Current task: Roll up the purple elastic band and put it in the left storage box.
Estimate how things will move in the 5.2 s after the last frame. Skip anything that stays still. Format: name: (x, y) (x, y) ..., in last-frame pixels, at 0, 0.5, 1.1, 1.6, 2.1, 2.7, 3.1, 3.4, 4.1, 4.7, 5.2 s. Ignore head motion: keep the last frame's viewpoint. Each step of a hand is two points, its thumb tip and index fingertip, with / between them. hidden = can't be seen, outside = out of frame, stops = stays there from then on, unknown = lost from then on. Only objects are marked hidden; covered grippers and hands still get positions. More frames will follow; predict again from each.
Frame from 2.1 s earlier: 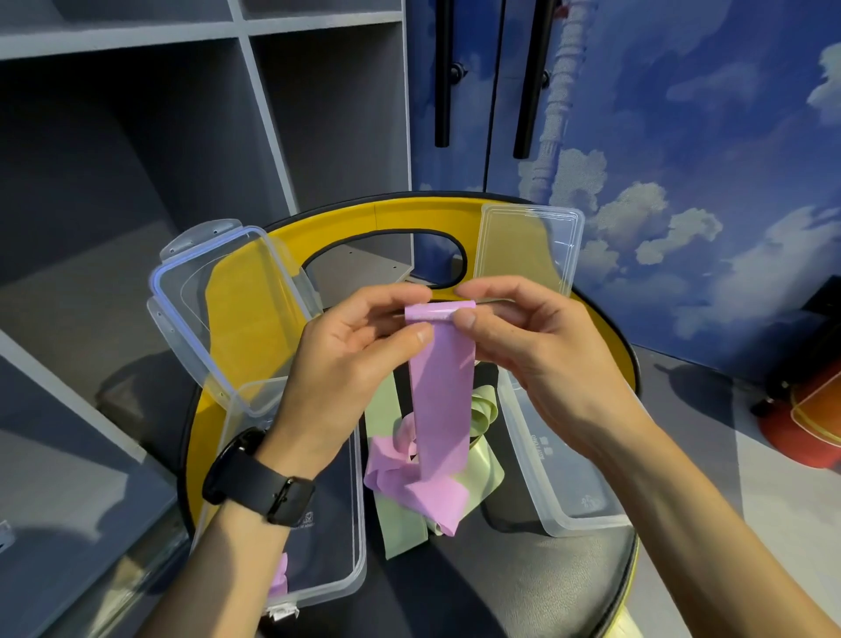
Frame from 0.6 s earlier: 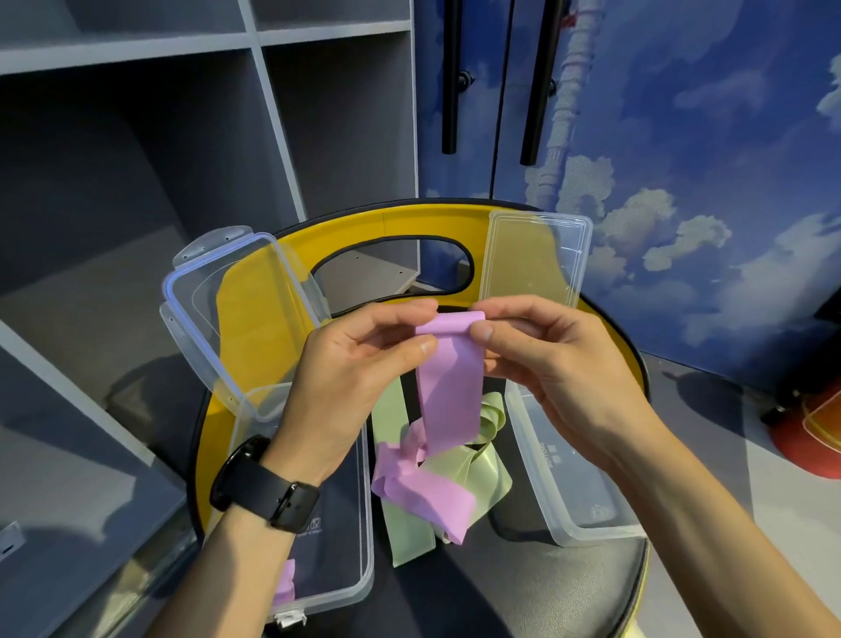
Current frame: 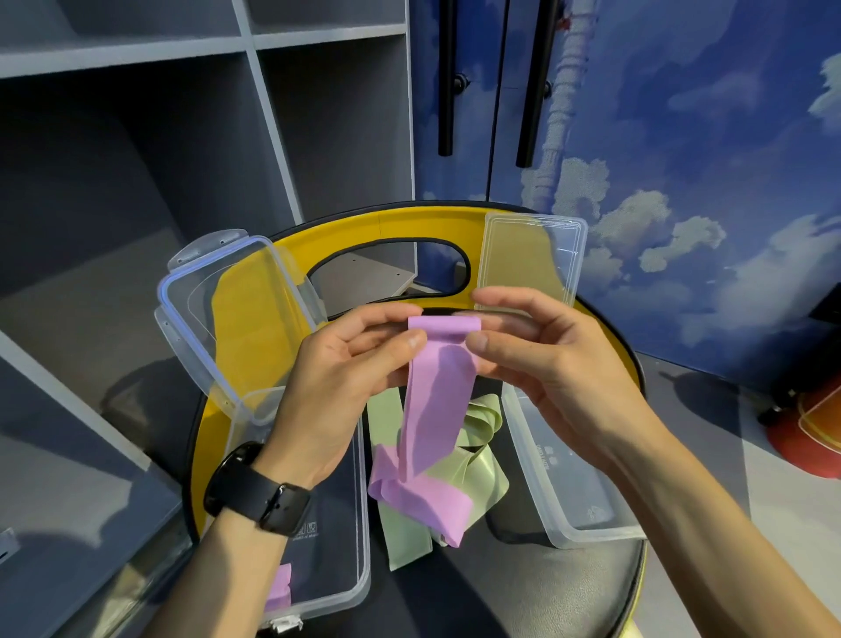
purple elastic band: (438, 391) (453, 383) (453, 384) (444, 387) (451, 369) (437, 378) (446, 374) (440, 371) (442, 367) (446, 372) (435, 373)
left hand: (420, 341)/(425, 311) (421, 336)/(422, 308) (428, 352)/(430, 311) (421, 343)/(426, 318) (425, 353)/(429, 316) (425, 354)/(430, 324) (433, 342)/(427, 320) (422, 356)/(432, 328) (421, 361)/(432, 338) (435, 369)/(441, 348) (442, 382)/(445, 353)
right hand: (476, 341)/(466, 306) (483, 335)/(472, 318) (479, 340)/(465, 321) (468, 353)/(462, 324) (478, 338)/(470, 321) (467, 346)/(456, 326) (472, 352)/(464, 331) (467, 351)/(461, 325) (466, 352)/(461, 334) (460, 385)/(451, 356) (454, 377)/(450, 362)

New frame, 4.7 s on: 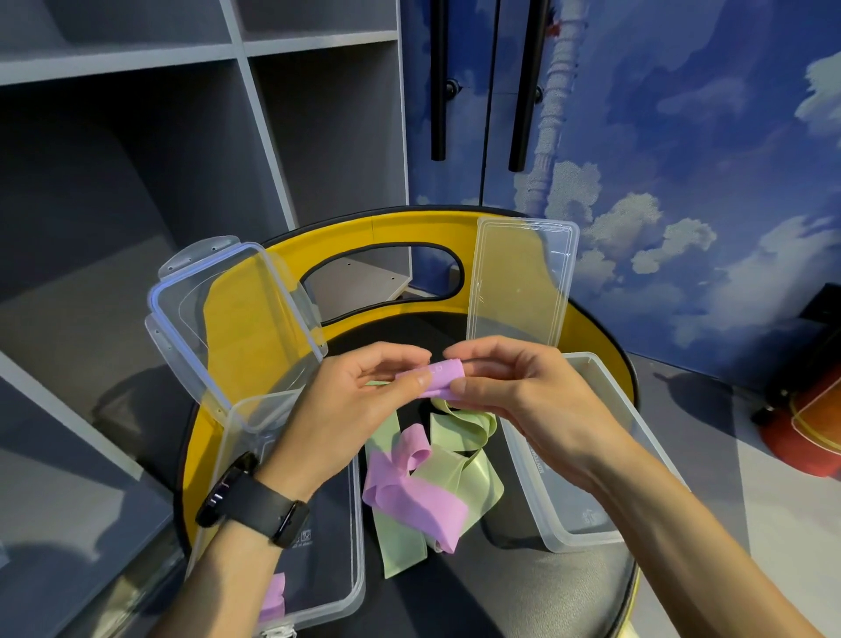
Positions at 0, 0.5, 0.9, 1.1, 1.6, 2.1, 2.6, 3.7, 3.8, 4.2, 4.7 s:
purple elastic band: (439, 378) (427, 379) (425, 394) (417, 394) (341, 418) (250, 515) (273, 569) (267, 563) stops
left hand: (426, 375)/(432, 354) (433, 389)/(437, 359) (435, 398)/(436, 370) (422, 398)/(428, 376) (354, 424)/(359, 392) (248, 513)/(271, 494) (267, 548)/(289, 532) (293, 512)/(281, 511) (308, 493)/(293, 497) (410, 435)/(421, 404) (417, 452)/(427, 423)
right hand: (452, 391)/(443, 362) (446, 383)/(441, 368) (446, 401)/(434, 381) (442, 403)/(431, 365) (389, 422)/(386, 379) (279, 501)/(283, 448) (267, 518)/(271, 467) (276, 506)/(281, 467) (291, 498)/(287, 464) (411, 441)/(411, 417) (478, 429)/(477, 403)

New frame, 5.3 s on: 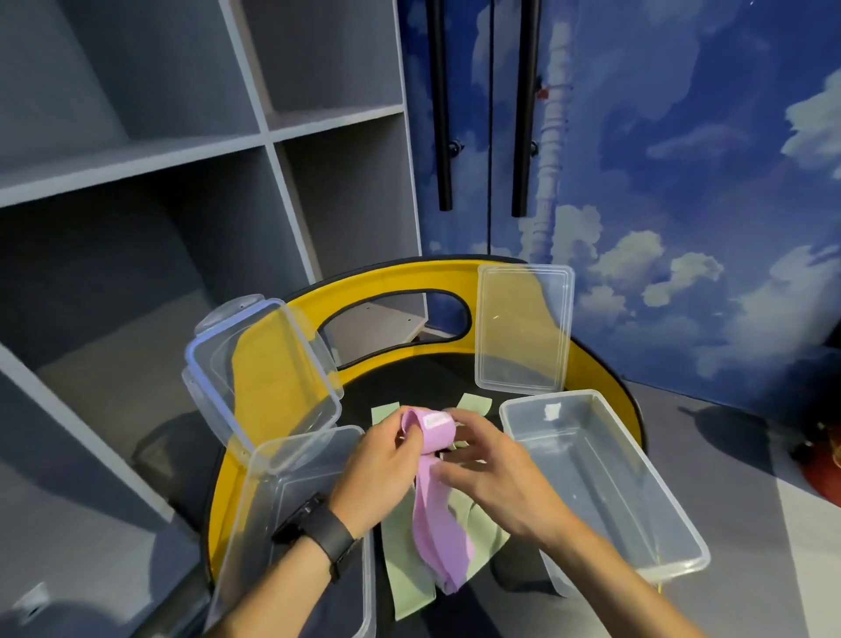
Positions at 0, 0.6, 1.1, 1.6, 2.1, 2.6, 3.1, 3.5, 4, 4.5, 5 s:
purple elastic band: (435, 497) (440, 480) (391, 367) (395, 348) (377, 290) (362, 315) (365, 409) (394, 437) (384, 509) (390, 542) (376, 553)
left hand: (417, 420)/(436, 411) (418, 396)/(428, 358) (397, 251)/(419, 245) (397, 179)/(416, 173) (347, 90)/(363, 88) (329, 99)/(346, 101) (377, 158)/(399, 153) (382, 173)/(405, 152) (382, 206)/(406, 184) (383, 240)/(403, 224) (375, 272)/(390, 231)
right hand: (430, 463)/(431, 417) (442, 385)/(433, 390) (404, 248)/(418, 218) (408, 208)/(404, 195) (409, 373)/(403, 357) (408, 431)/(407, 393) (413, 163)/(404, 146) (421, 174)/(410, 173) (416, 207)/(406, 214) (410, 245)/(404, 244) (413, 270)/(406, 267)

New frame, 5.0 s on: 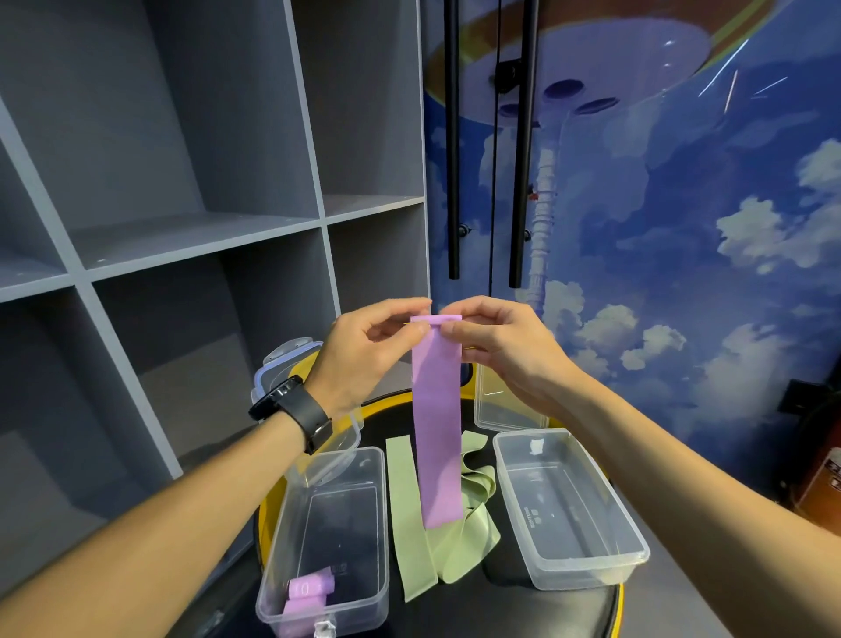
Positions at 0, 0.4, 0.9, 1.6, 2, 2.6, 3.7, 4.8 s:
purple elastic band: (438, 420) (432, 443) (443, 461) (429, 471) (431, 468) (441, 466) stops
left hand: (421, 322)/(431, 301) (423, 355)/(430, 339) (430, 405)/(432, 380) (419, 422)/(424, 405) (423, 419)/(428, 400) (429, 421)/(431, 399) (428, 426)/(433, 409) (431, 433)/(436, 416)
right hand: (442, 323)/(437, 321) (441, 364)/(440, 353) (453, 396)/(447, 389) (440, 419)/(436, 414) (442, 423)/(440, 412) (450, 422)/(447, 412) (457, 431)/(453, 414) (461, 427)/(452, 420)

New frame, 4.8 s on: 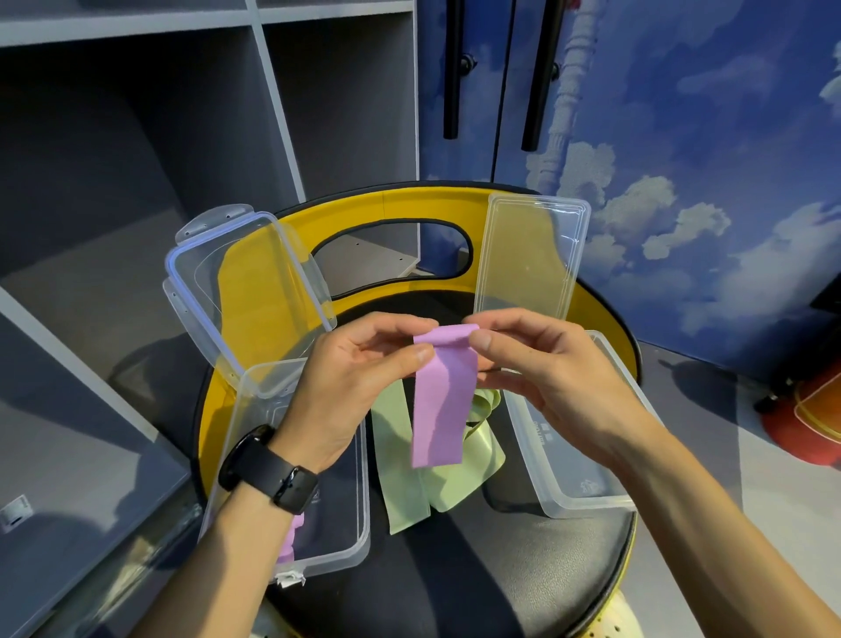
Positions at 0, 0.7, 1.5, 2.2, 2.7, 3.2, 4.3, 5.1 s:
purple elastic band: (443, 393) (441, 385) (451, 386) (458, 382) (447, 376) (447, 370) (410, 383) (267, 463)
left hand: (429, 350)/(438, 324) (432, 351)/(436, 328) (438, 354)/(442, 328) (436, 353)/(438, 327) (427, 364)/(437, 334) (433, 365)/(437, 338) (423, 388)/(422, 369) (277, 461)/(286, 454)
right hand: (478, 342)/(460, 329) (472, 360)/(471, 314) (476, 360)/(467, 335) (475, 361)/(466, 339) (471, 356)/(458, 341) (468, 363)/(461, 331) (424, 397)/(423, 368) (359, 428)/(355, 412)

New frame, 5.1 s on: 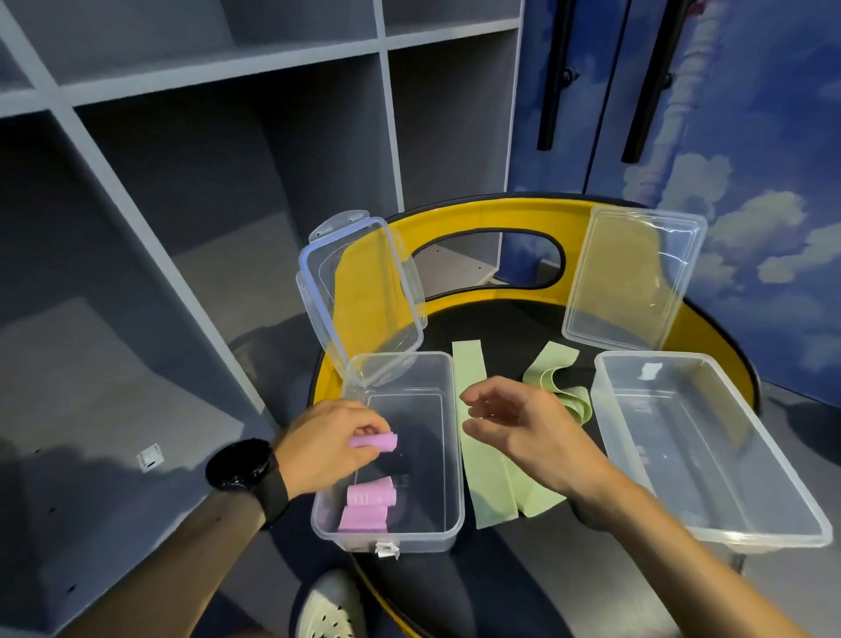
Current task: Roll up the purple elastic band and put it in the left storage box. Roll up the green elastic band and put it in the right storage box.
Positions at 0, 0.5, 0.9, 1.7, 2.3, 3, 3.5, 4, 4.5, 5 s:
purple elastic band: (374, 442) (377, 466) (380, 475) stops
green elastic band: (482, 447) (482, 447) (482, 447) (482, 447) (482, 447) (485, 417) (495, 389) (517, 353) (573, 273) (589, 210)
left hand: (382, 442)/(389, 437) (377, 456)/(388, 451) (381, 464)/(390, 453) (405, 416)/(406, 433) (540, 435)/(539, 445) (518, 511)/(499, 501) (518, 431)/(514, 428) (547, 260)/(560, 262) (658, 53)/(674, 42) outside
right hand: (464, 420)/(460, 405) (448, 426)/(447, 411) (442, 427)/(443, 412) (476, 417)/(475, 421) (590, 420)/(590, 429) (546, 454)/(543, 458) (529, 458)/(507, 437) (554, 286)/(541, 294) (642, 127)/(613, 133) (594, 254)/(574, 240)

